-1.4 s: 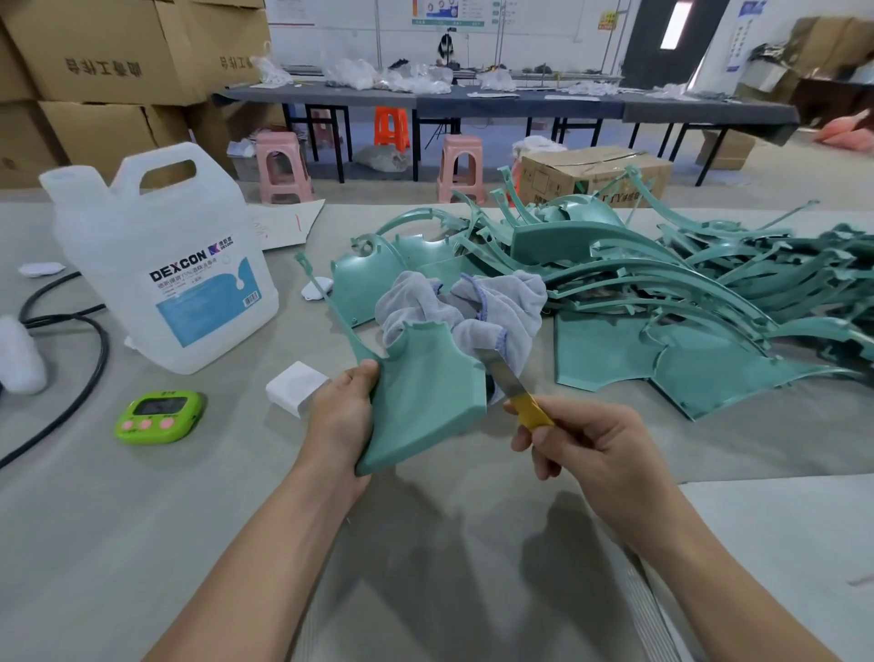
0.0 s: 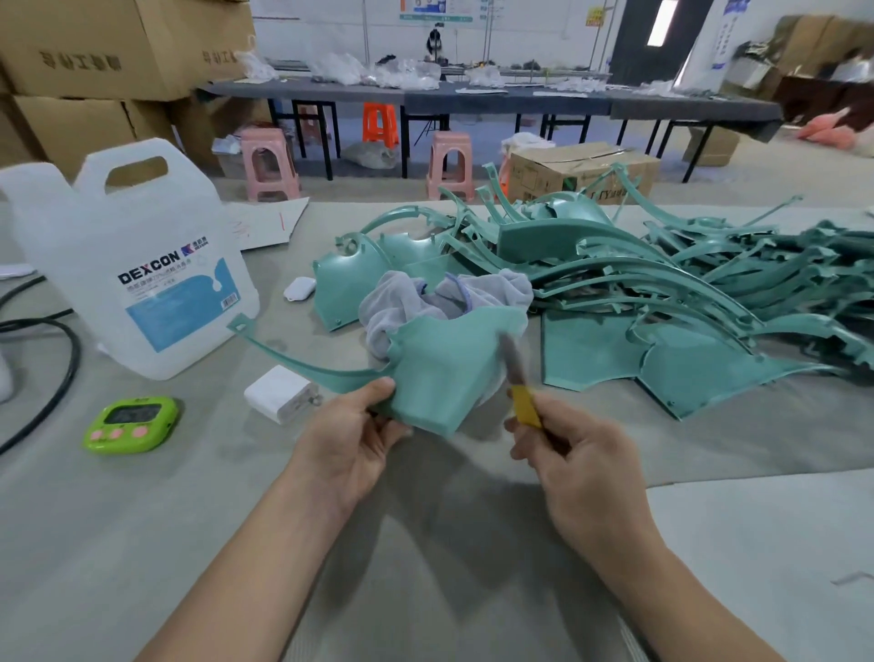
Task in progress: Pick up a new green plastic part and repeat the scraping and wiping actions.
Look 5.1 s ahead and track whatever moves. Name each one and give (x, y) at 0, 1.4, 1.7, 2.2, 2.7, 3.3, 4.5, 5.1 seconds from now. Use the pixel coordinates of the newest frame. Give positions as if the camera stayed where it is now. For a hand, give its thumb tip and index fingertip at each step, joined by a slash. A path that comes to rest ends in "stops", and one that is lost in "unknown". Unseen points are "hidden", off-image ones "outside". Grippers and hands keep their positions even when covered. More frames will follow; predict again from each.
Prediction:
green plastic part: (444, 366) (436, 372) (436, 369) (441, 433) (426, 545) (480, 464) (434, 397) (445, 401)
yellow-handled utility knife: (522, 396) (517, 408) (463, 464) (605, 374) (506, 423) (563, 392) (491, 421) (567, 378)
left hand: (396, 383)/(403, 368) (392, 385)/(402, 377) (395, 388)/(403, 385) (402, 392)/(403, 375) (447, 452)/(446, 461) (448, 404)/(476, 379) (426, 410)/(429, 365) (429, 425)/(441, 375)
right hand: (517, 425)/(502, 404) (510, 443)/(523, 456) (473, 484)/(475, 486) (588, 399)/(573, 400) (495, 458)/(483, 461) (527, 415)/(516, 411) (493, 432)/(512, 457) (570, 393)/(563, 421)

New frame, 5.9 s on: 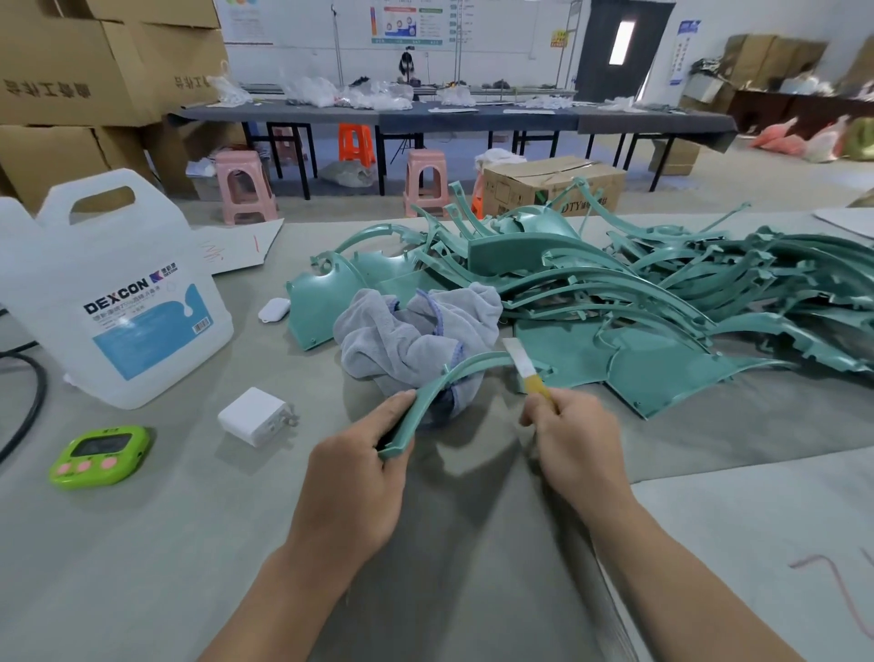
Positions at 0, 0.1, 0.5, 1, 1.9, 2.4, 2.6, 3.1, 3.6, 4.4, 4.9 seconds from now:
green plastic part: (414, 414) (413, 414) (412, 414) (384, 394) (413, 470) (407, 464) (409, 464) (403, 462) (385, 455) (381, 463) (374, 463)
yellow-handled utility knife: (533, 382) (564, 381) (553, 386) (567, 369) (564, 368) (501, 436) (526, 404) (520, 412) (499, 422) (486, 449) (497, 456)
left hand: (404, 435)/(415, 390) (404, 434)/(415, 389) (407, 433)/(418, 390) (379, 401)/(380, 392) (402, 449)/(411, 444) (399, 444)/(411, 439) (403, 445)/(417, 441) (393, 440)/(405, 435) (378, 429)/(389, 414) (379, 438)/(384, 429) (371, 438)/(383, 431)
right hand: (535, 398)/(531, 427) (562, 392)/(551, 419) (538, 394)/(559, 434) (550, 389)/(567, 426) (559, 385)/(572, 415) (501, 436)/(517, 458) (527, 406)/(542, 431) (526, 419)/(541, 448) (499, 441)/(503, 450) (503, 457)/(488, 456) (514, 460)/(492, 456)

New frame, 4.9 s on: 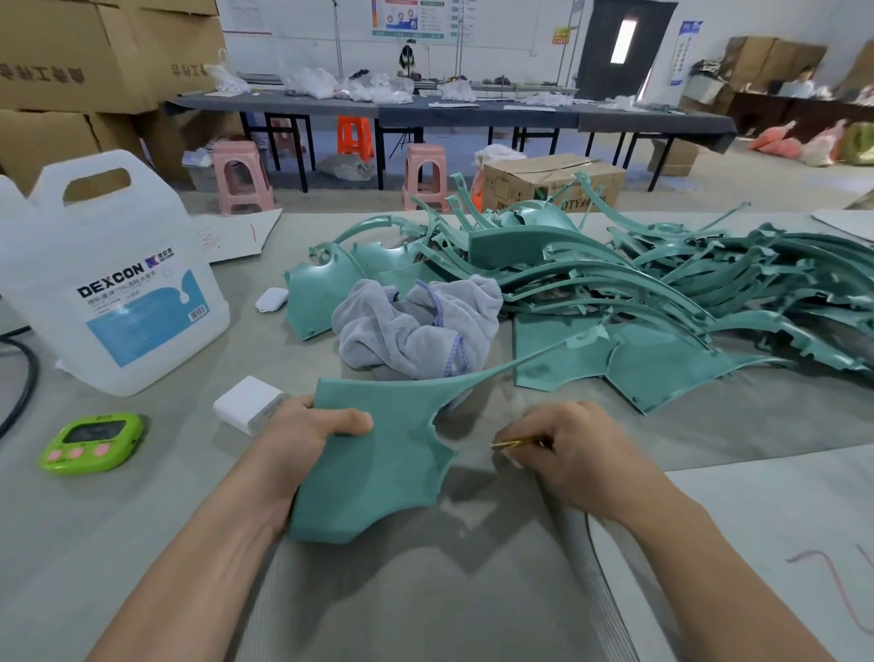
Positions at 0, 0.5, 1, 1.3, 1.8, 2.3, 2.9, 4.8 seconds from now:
green plastic part: (373, 453) (315, 391) (277, 389) (283, 374) (306, 380) (321, 424) (361, 374) (319, 441)
yellow-handled utility knife: (503, 444) (614, 465) stops
grey-blue cloth: (417, 328) (417, 328) (391, 324) (369, 304) (371, 316) (362, 320) (454, 350) (338, 349)
left hand: (370, 428)/(382, 422) (279, 366)/(275, 351) (242, 379)/(257, 382) (257, 379)/(258, 358) (310, 405)/(316, 406) (277, 353)/(305, 404) (323, 361)/(344, 350) (302, 514)/(326, 478)
right hand: (513, 453)/(492, 449) (606, 422)/(576, 348) (374, 375)/(417, 303) (403, 313)/(406, 314) (345, 355)/(369, 295) (334, 376)/(348, 374) (473, 287)/(487, 301) (313, 313)/(330, 329)

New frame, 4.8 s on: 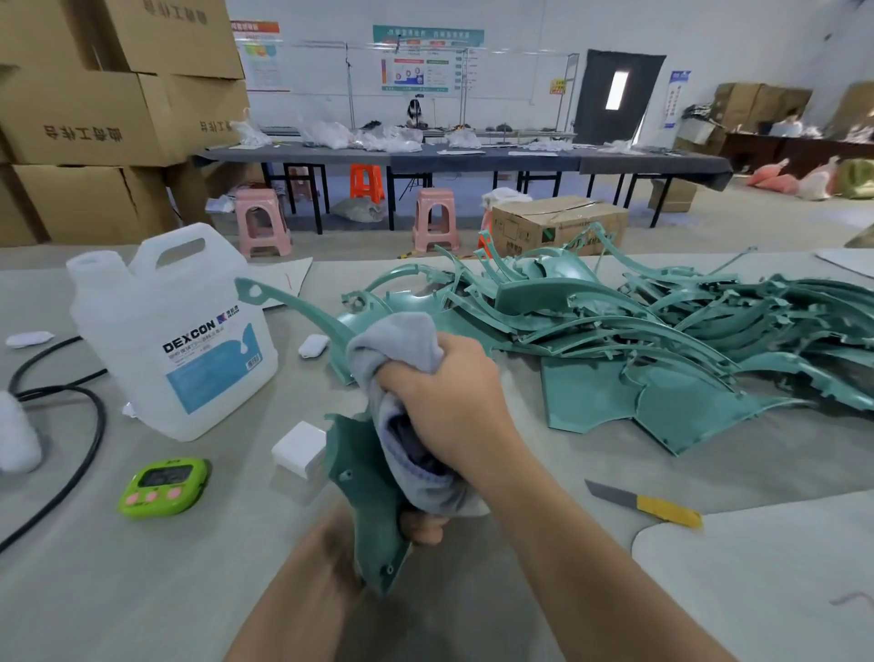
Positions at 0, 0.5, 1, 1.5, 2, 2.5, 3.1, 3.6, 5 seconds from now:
green plastic part: (369, 485) (409, 460) (477, 461) (796, 479) outside hidden hidden hidden hidden
green plastic part: (586, 393) (586, 393) (586, 393) (586, 393) (586, 393) (586, 393) (586, 393) (586, 393) (488, 371)
grey-blue cloth: (407, 403) (489, 449) (514, 433) stops
left hand: (359, 556)/(382, 521) (368, 414)/(385, 440) (400, 383)/(446, 383) (870, 515)/outside outside unknown
right hand: (383, 370)/(397, 384) (510, 356)/(556, 328) (584, 351)/(574, 368) outside outside unknown

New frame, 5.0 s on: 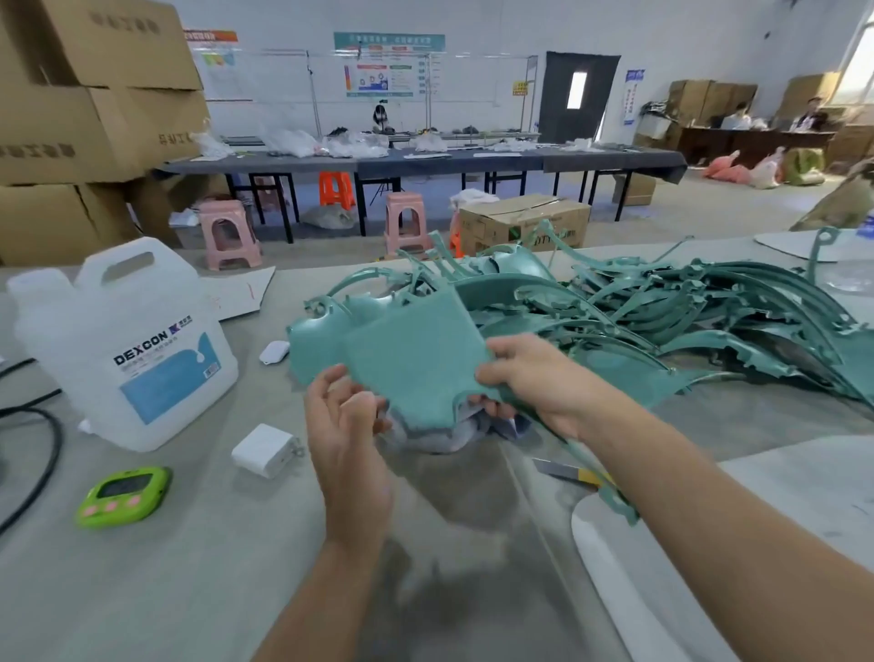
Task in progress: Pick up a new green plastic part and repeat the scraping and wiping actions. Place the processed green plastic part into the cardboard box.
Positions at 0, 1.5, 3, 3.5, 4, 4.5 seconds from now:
green plastic part: (417, 358) (381, 464) (363, 450) (370, 456) (377, 466) (377, 461)
yellow-handled utility knife: (579, 474) (547, 368) (429, 479) (446, 446) (452, 440) (457, 435)
left hand: (367, 393)/(350, 372) (351, 421)/(350, 428) (340, 420)/(364, 431) (354, 422)/(375, 440) (360, 427)/(378, 449) (359, 427)/(373, 450)
right hand: (484, 380)/(469, 377) (551, 380)/(556, 399) (439, 477)/(424, 470) (452, 459)/(440, 449) (455, 454)/(441, 451) (459, 452)/(445, 446)

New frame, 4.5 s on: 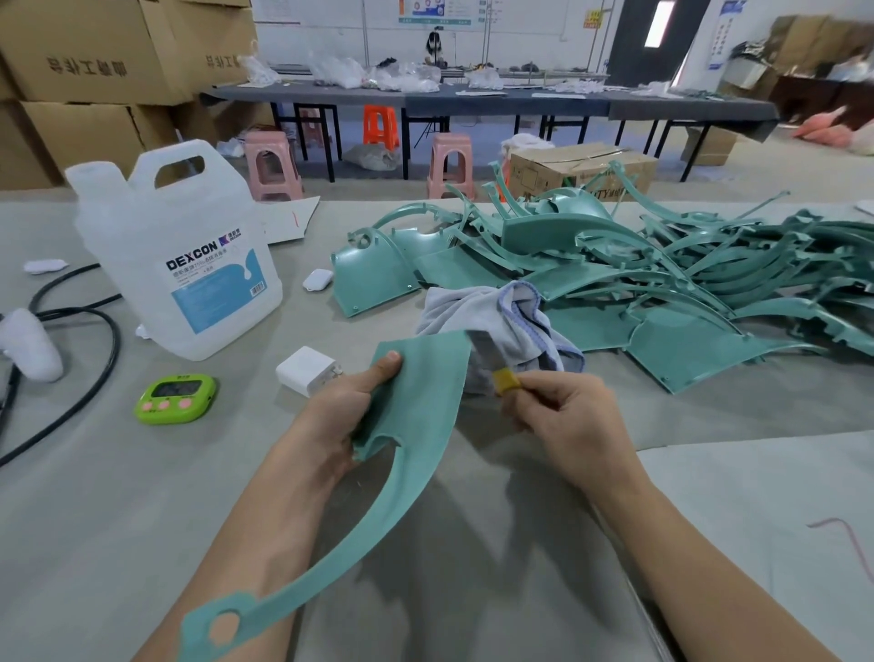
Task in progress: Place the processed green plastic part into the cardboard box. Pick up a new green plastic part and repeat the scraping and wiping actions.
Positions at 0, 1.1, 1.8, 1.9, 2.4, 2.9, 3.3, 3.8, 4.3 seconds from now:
green plastic part: (419, 393) (402, 365) (357, 324) (355, 323) (360, 324) (456, 382) (359, 268) (350, 269) (354, 261)
yellow-handled utility knife: (504, 377) (484, 396) (496, 458) (505, 466) (494, 427) (533, 350) (472, 258) (348, 275) (344, 265)
left hand: (403, 358)/(417, 382) (373, 338)/(383, 350) (331, 314)/(332, 321) (326, 314)/(326, 319) (334, 311)/(336, 317) (434, 342)/(437, 333) (331, 266)/(334, 250) (351, 299)/(345, 312) (353, 298)/(353, 309)
right hand: (506, 393)/(492, 386) (491, 406)/(488, 422) (510, 475)/(486, 471) (520, 480)/(495, 474) (502, 452)/(485, 447) (539, 370)/(534, 392) (471, 284)/(474, 315) (359, 285)/(379, 321) (364, 280)/(377, 312)

